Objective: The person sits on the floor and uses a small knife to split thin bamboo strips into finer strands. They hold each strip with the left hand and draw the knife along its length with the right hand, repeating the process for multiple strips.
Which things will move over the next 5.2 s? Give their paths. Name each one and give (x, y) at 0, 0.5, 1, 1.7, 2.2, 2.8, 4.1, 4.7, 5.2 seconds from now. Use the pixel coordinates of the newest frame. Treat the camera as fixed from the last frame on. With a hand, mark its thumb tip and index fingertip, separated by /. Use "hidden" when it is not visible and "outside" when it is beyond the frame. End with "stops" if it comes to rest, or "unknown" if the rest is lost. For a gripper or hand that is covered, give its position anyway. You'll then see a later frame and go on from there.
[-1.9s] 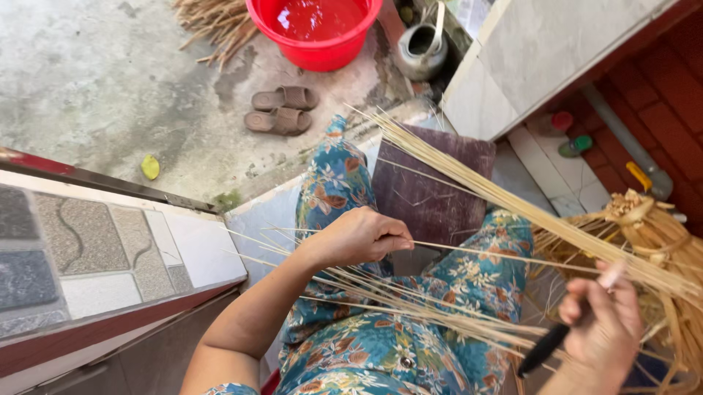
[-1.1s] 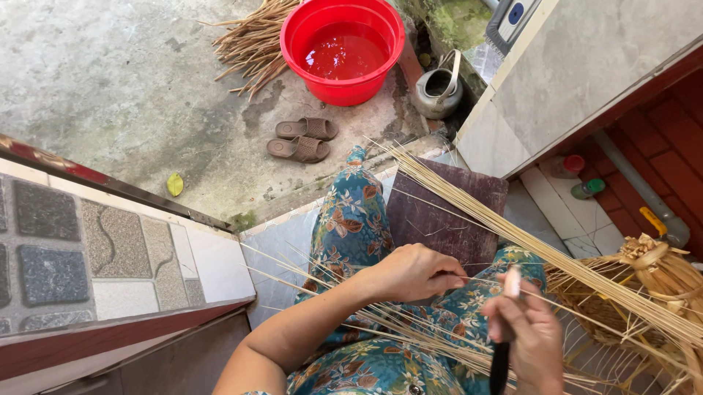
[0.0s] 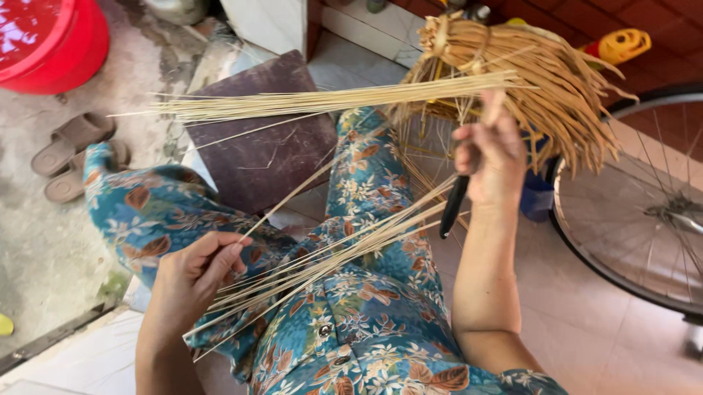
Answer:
small black-handled knife: (468, 170) (347, 202) (383, 186) (333, 202) (341, 195) (417, 168) (353, 194) (366, 184) (379, 177)
thin bamboo strip: (302, 187) (372, 149) (369, 145) (346, 152) (337, 150) (372, 145) (335, 158) (340, 156) (353, 143)
left hand: (239, 245)/(247, 240) (281, 222)/(286, 213) (281, 217)/(285, 214) (295, 203)/(299, 197) (283, 205)/(292, 197) (268, 223)/(271, 221) (247, 235)/(250, 233) (247, 230)/(230, 189) (263, 205)/(267, 195)
right hand: (474, 123)/(480, 93) (333, 202)/(319, 176) (367, 167)/(359, 151) (316, 200)/(302, 179) (327, 193)/(312, 160) (408, 134)/(407, 113) (332, 176)/(322, 162) (352, 158)/(345, 141) (369, 147)/(361, 129)

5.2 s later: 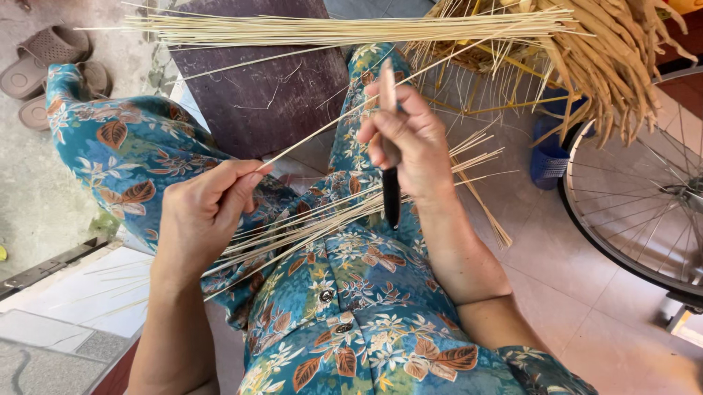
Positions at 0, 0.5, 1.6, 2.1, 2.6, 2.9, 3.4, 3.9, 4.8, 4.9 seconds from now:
small black-handled knife: (390, 146) (493, 118) (375, 156) (379, 151) (380, 149) (382, 154) (358, 173) (386, 141) (479, 130) (420, 158)
thin bamboo strip: (291, 54) (291, 54) (291, 54) (305, 61) (272, 39) outside (284, 123) (326, 119) (148, 120) (145, 138)
left hand: (258, 175)/(262, 164) (230, 183)/(233, 176) (279, 74)/(281, 54) (277, 66)/(276, 65) (235, 77)/(237, 72) outside (280, 151)/(283, 143) (231, 200)/(237, 189) (170, 201)/(185, 190) (219, 192)/(229, 182)
right hand: (380, 111)/(372, 89) (516, 73)/(518, 55) (361, 111)/(350, 98) (367, 112)/(356, 100) (372, 109)/(358, 95) (370, 112)/(355, 104) (340, 150)/(323, 111) (379, 106)/(367, 94) (496, 86)/(498, 50) (412, 123)/(403, 93)

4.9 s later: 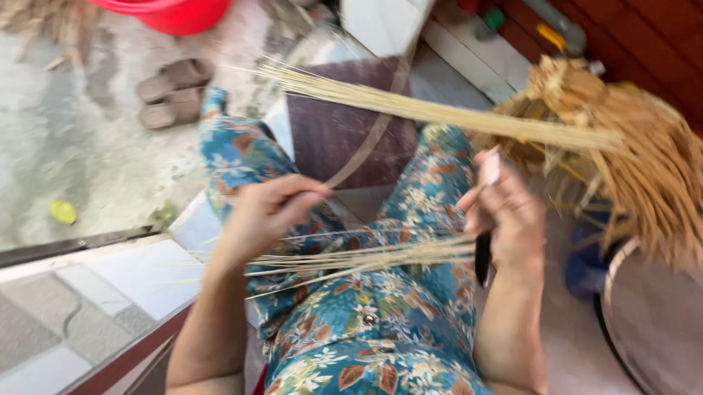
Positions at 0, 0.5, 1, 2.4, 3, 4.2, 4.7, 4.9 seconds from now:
small black-handled knife: (487, 219) (442, 226) (518, 223) (487, 224) (612, 235) (424, 237) (463, 225) (427, 236)
thin bamboo strip: (368, 146) (452, 172) (431, 185) (450, 178) (405, 195) (463, 176) (464, 172) (467, 169)
left hand: (314, 199)/(323, 193) (360, 214)/(364, 209) (313, 212)/(317, 209) (349, 218)/(350, 215) (309, 216)/(313, 214) (372, 215)/(374, 211) (363, 213)/(369, 210) (377, 210)/(388, 197)
right hand: (488, 188)/(484, 161) (439, 195)/(432, 176) (535, 178)/(536, 161) (497, 186)/(507, 155) (652, 213)/(672, 193) (414, 210)/(409, 186) (463, 193)/(459, 168) (419, 211)/(416, 186)

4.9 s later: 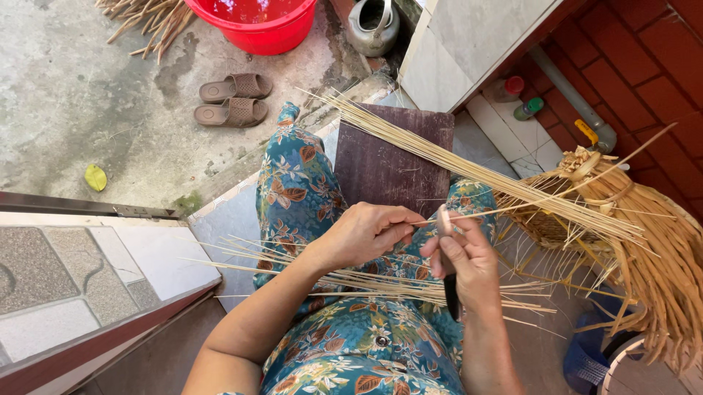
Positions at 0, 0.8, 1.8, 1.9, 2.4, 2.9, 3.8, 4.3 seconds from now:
small black-handled knife: (448, 264) (516, 263) (493, 260) (485, 259) (487, 258) (453, 262) (475, 257) (481, 257)
thin bamboo strip: (500, 210) (493, 220) (487, 215) (486, 214) (496, 210) (495, 202) (471, 210) (444, 215)
left hand: (411, 228)/(422, 219) (391, 228)/(400, 227) (386, 229)/(390, 227) (396, 237)/(400, 220) (410, 224)/(412, 213) (408, 235)/(408, 241) (388, 229)/(389, 228) (376, 238)/(372, 226)
right hand: (445, 239)/(446, 216) (537, 228)/(538, 212) (507, 225)/(507, 209) (499, 226)/(498, 209) (496, 222)/(496, 203) (451, 229)/(448, 216) (482, 221)/(481, 204) (493, 218)/(490, 203)

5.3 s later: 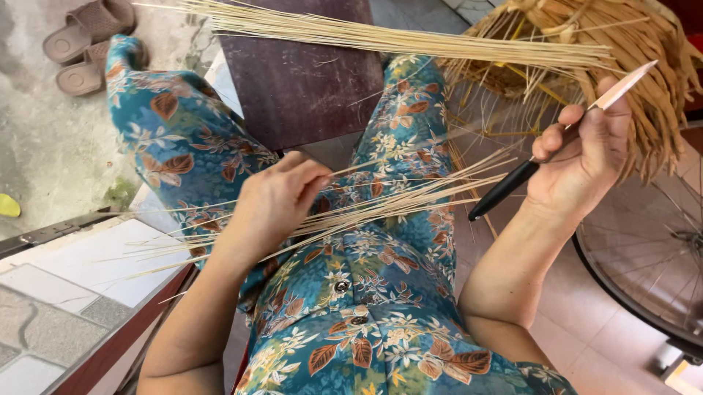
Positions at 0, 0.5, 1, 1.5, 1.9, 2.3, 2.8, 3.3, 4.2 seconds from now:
small black-handled knife: (560, 144) (431, 170) (408, 173) (408, 172) (412, 173) (411, 172) (411, 173) (413, 174) (401, 188)
thin bamboo strip: hidden hidden hidden hidden (378, 65) (389, 64) (405, 69) (411, 72) (376, 153)
left hand: (327, 180)/(325, 176) (377, 129)/(376, 106) (361, 70)/(360, 59) (356, 61)/(357, 53) (360, 62)/(354, 59) (358, 64)/(354, 63) (382, 70)/(379, 67) (394, 82)/(393, 76) (350, 173)/(347, 167)
right hand: (599, 112)/(610, 92) (431, 126)/(419, 106) (402, 134)/(388, 127) (402, 133)/(386, 124) (403, 130)/(387, 120) (404, 131)/(388, 121) (403, 131)/(389, 119) (407, 137)/(394, 122) (392, 171)/(375, 136)

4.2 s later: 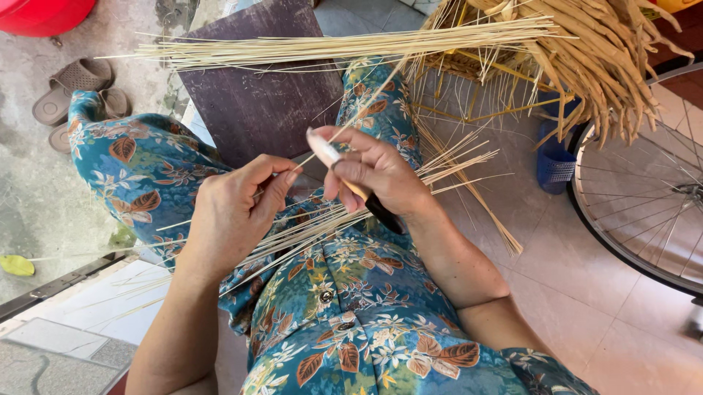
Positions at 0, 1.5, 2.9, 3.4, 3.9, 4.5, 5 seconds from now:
small black-handled knife: (354, 181) (373, 186) (378, 186) (413, 150) (361, 182) (441, 138) (503, 129)
thin bamboo strip: (319, 150) (302, 153) (311, 164) (309, 153) (332, 152) (325, 154) (298, 148)
left hand: (293, 175)/(290, 169) (261, 188)/(265, 181) (268, 196)/(272, 188) (246, 195)/(251, 190) (273, 200)/(275, 194) (250, 199)/(254, 194) (229, 198)/(237, 192)
right hand: (339, 165)/(318, 133) (358, 174)/(338, 138) (365, 173)/(345, 136) (406, 115)/(393, 94) (340, 163)/(322, 138) (444, 104)/(438, 78) (525, 88)/(539, 57)

